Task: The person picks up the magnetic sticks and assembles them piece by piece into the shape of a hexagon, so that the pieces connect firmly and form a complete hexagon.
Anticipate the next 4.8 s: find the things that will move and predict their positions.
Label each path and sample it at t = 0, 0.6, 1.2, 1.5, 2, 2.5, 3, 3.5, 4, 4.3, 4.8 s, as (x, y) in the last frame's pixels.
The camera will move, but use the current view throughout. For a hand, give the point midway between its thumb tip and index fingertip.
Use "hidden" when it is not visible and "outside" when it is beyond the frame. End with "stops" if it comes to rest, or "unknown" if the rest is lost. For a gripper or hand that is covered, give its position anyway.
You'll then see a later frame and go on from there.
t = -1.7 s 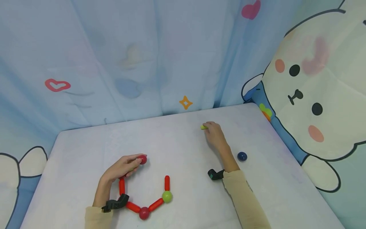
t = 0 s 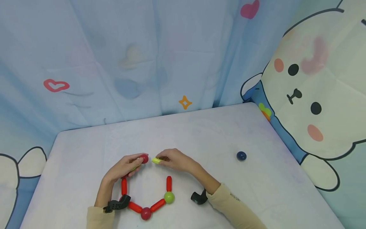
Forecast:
yellow-green magnetic stick: (158, 161) (155, 161) (152, 164) (150, 163) (148, 160) stops
dark blue magnetic ball: (241, 156) (241, 156) (241, 156) (241, 156) (241, 156) (241, 156) (244, 157) (248, 158) (253, 160) (238, 154) (179, 156)
right hand: (169, 161) (166, 161) (166, 162) (172, 154) (180, 146) (201, 144) (228, 146) (247, 154) (255, 158) (243, 152) (188, 155)

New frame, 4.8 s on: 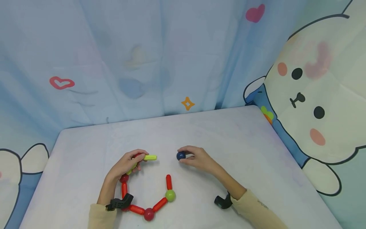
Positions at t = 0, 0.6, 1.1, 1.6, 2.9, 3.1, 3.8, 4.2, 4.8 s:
yellow-green magnetic stick: (150, 158) (151, 158) (153, 159) (156, 161) (160, 167) (161, 168) (162, 170) stops
dark blue magnetic ball: (181, 156) (162, 158) (164, 159) (166, 163) (170, 170) (172, 171) (173, 174) stops
mostly red magnetic stick-and-ball frame: (146, 189) (147, 189) (149, 189) (150, 190) (152, 192) (152, 192) stops
left hand: (159, 155) (160, 155) (162, 158) (163, 159) (169, 166) (170, 166) (172, 168) stops
right hand: (190, 155) (172, 157) (173, 159) (177, 161) (182, 168) (182, 169) (184, 172) (185, 170) (191, 185)

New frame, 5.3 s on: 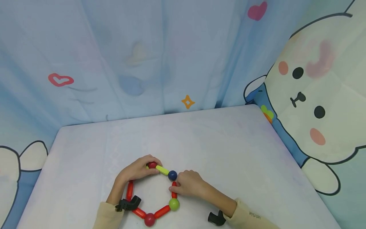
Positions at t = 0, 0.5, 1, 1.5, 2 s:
yellow-green magnetic stick: (162, 170) (162, 168) (162, 167) (167, 160) (172, 145)
dark blue magnetic ball: (173, 175) (172, 172) (172, 171) (178, 164) (182, 150)
mostly red magnetic stick-and-ball frame: (152, 193) (152, 191) (153, 190) (159, 181) (164, 164)
left hand: (172, 167) (170, 166) (170, 164) (170, 155) (174, 141)
right hand: (187, 189) (186, 183) (187, 181) (192, 173) (195, 159)

